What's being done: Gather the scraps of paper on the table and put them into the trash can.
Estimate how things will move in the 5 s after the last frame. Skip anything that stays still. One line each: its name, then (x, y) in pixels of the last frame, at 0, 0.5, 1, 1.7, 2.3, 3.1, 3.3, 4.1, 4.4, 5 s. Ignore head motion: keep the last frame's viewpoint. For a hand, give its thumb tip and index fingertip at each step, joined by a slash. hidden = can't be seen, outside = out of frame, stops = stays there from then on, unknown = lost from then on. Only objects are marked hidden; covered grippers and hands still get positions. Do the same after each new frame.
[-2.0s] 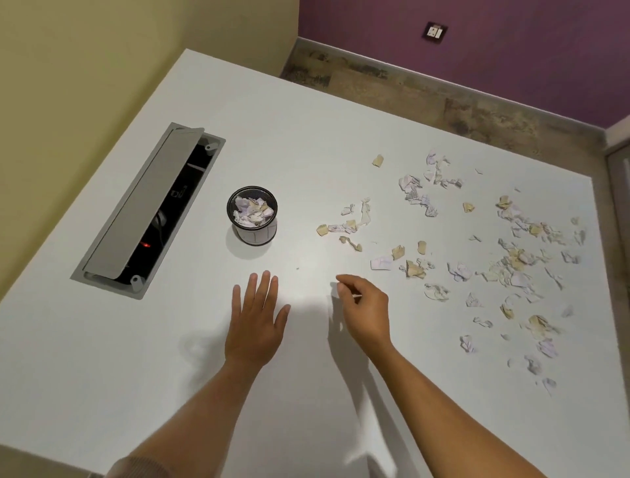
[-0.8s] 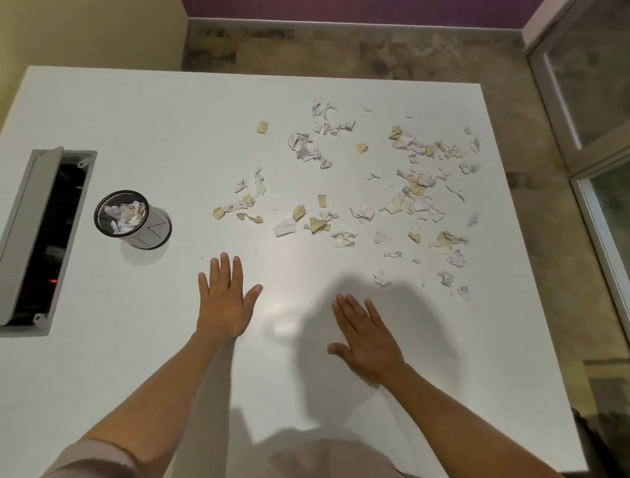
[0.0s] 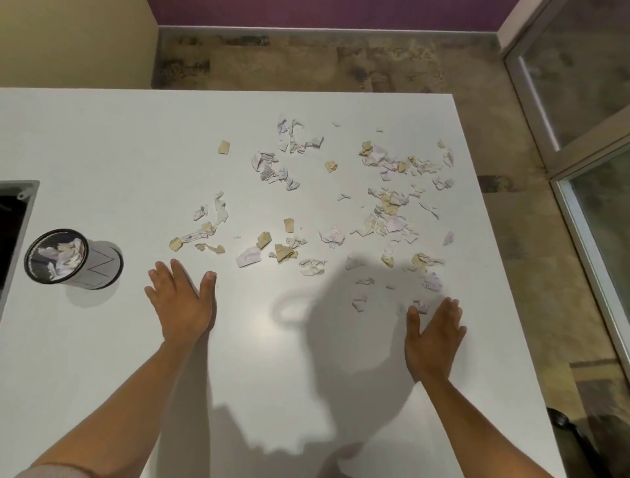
handful of paper scraps: (205, 231) (205, 231) (222, 219) (293, 267) (317, 283) (257, 282) (201, 278) (56, 247) (56, 253) (28, 264)
handful of paper scraps: (426, 278) (409, 266) (379, 271) (359, 285) (335, 287) (319, 287) (284, 280) (159, 261) (146, 254) (64, 249)
left hand: (208, 274)/(171, 265) (268, 272)/(256, 246) (240, 224)/(217, 219) (293, 282)/(269, 237) (313, 286)/(318, 278) (262, 284)/(262, 278) (215, 281)/(211, 273) (67, 257)/(57, 239) (52, 259)/(40, 230) (16, 279)/(16, 267)
right hand: (416, 309)/(451, 300) (378, 284)/(398, 260) (381, 259)/(401, 239) (357, 301)/(387, 265) (338, 297)/(335, 282) (311, 294)/(310, 286) (273, 289)/(271, 293) (138, 275)/(134, 269) (126, 271)/(127, 261) (45, 260)/(44, 251)

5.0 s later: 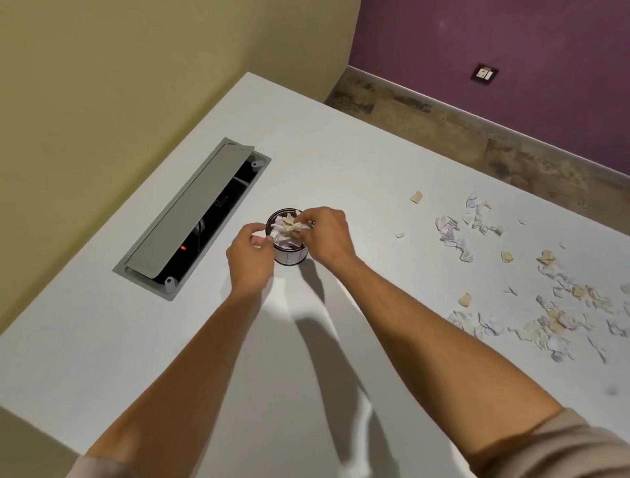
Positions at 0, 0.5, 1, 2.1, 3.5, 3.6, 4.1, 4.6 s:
handful of paper scraps: (296, 228) (277, 238) (281, 241) hidden hidden hidden hidden hidden
left hand: (265, 237)/(267, 227) (265, 240)/(266, 228) (267, 240)/(266, 233) (267, 240)/(267, 228) (454, 396)/(411, 346) (455, 397)/(407, 345) (461, 360)/(426, 314) (464, 347)/(438, 303)
right hand: (295, 233)/(295, 225) (285, 235)/(284, 238) (291, 228)/(286, 232) (281, 236)/(285, 243) (549, 453)/(566, 438) (549, 461)/(563, 444) (499, 401)/(521, 392) (608, 385)/(627, 382)

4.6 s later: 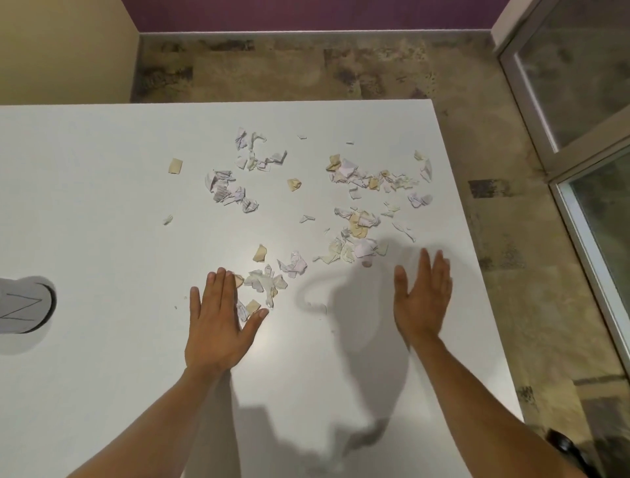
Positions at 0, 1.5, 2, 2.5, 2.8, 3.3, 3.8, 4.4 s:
handful of paper scraps: (263, 284) (257, 292) (281, 294) (280, 301) (273, 307) (208, 333) (50, 372) outside
handful of paper scraps: (354, 238) (300, 295) (295, 294) (304, 301) (310, 305) (301, 315) (183, 345) (106, 347)
left hand: (260, 308)/(226, 274) (266, 313)/(233, 274) (290, 315)/(283, 270) (271, 327)/(284, 310) (261, 323)/(268, 328) (212, 334)/(222, 321) (65, 373)/(72, 353) outside
right hand: (402, 267)/(427, 251) (295, 309)/(293, 274) (286, 312)/(296, 271) (312, 327)/(306, 319) (314, 308)/(314, 317) (289, 324)/(290, 317) (162, 360)/(168, 348) (77, 363)/(88, 345)

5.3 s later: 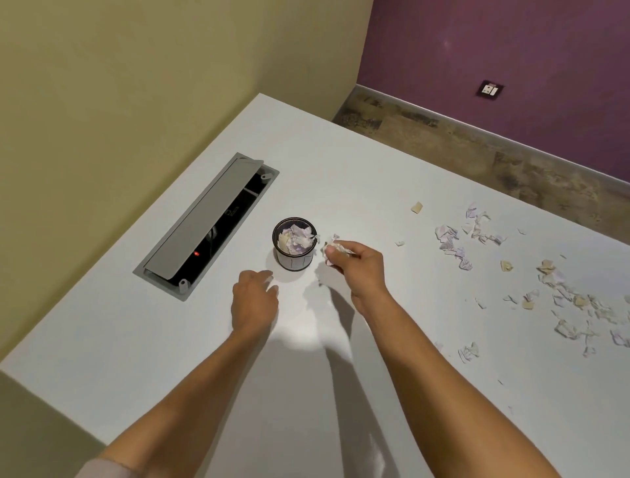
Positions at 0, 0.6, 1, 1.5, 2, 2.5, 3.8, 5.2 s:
handful of paper scraps: (333, 249) (303, 231) (298, 234) hidden hidden hidden hidden hidden
left hand: (270, 284)/(269, 272) (253, 331)/(267, 314) (260, 307)/(270, 303) (304, 241)/(313, 241) (299, 244)/(304, 247) (298, 244)/(300, 249) (299, 240)/(305, 245) (385, 344)/(369, 306)
right hand: (325, 252)/(329, 247) (302, 238)/(299, 219) (330, 238)/(319, 228) (319, 247)/(322, 237) (315, 248)/(316, 234) (313, 247)/(317, 228) (319, 246)/(323, 227) (460, 364)/(492, 357)

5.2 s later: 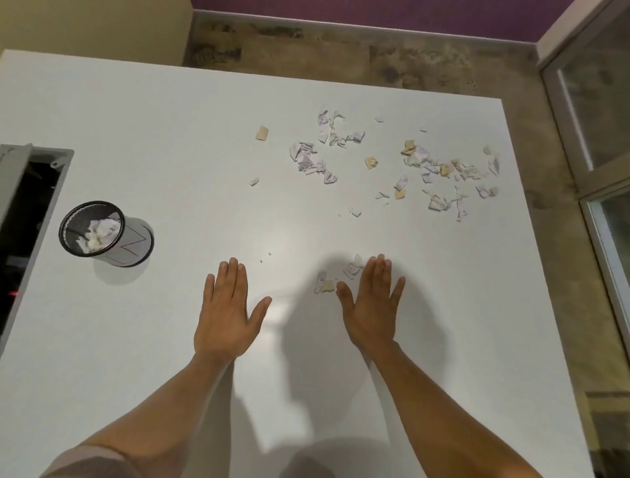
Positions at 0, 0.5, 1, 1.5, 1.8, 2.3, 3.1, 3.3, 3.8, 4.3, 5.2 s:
small bunch of paper scraps: (340, 276) (311, 280) (285, 284) (294, 294) (299, 299) (308, 309) (313, 306) (313, 303) (318, 299) (342, 314) (362, 313)
left hand: (264, 298)/(238, 266) (264, 298)/(237, 265) (264, 298)/(238, 265) (264, 298)/(239, 266) (263, 299)/(238, 267) (264, 299)/(238, 267) (309, 304)/(309, 288) (306, 295)/(311, 294) (308, 304)/(311, 308) (331, 314)/(346, 313) (296, 294)/(297, 302)
right hand: (343, 283)/(376, 260) (329, 266)/(345, 240) (290, 292)/(280, 268) (278, 306)/(265, 281) (306, 316)/(294, 290) (299, 320)/(331, 283) (315, 323)/(316, 286) (317, 308)/(312, 294) (315, 303)/(314, 294) (339, 301)/(333, 301) (361, 297)/(348, 300)

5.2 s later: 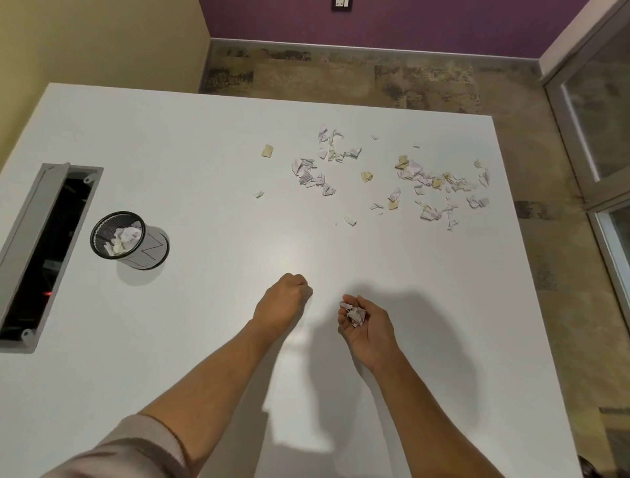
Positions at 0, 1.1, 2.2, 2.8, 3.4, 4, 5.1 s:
small bunch of paper scraps: (353, 313) (337, 328) (274, 280) (160, 223) (124, 236) (124, 236) hidden
left hand: (295, 296)/(295, 303) (284, 312)/(290, 315) (214, 299)/(203, 281) (208, 298)/(204, 281) (214, 301)/(202, 280) (223, 298)/(219, 288) (299, 160)/(277, 150)
right hand: (353, 298)/(341, 301) (338, 311)/(322, 317) (260, 265)/(248, 271) (142, 202)/(129, 215) (122, 198)/(117, 187) (325, 258)/(325, 251) (474, 182)/(495, 176)

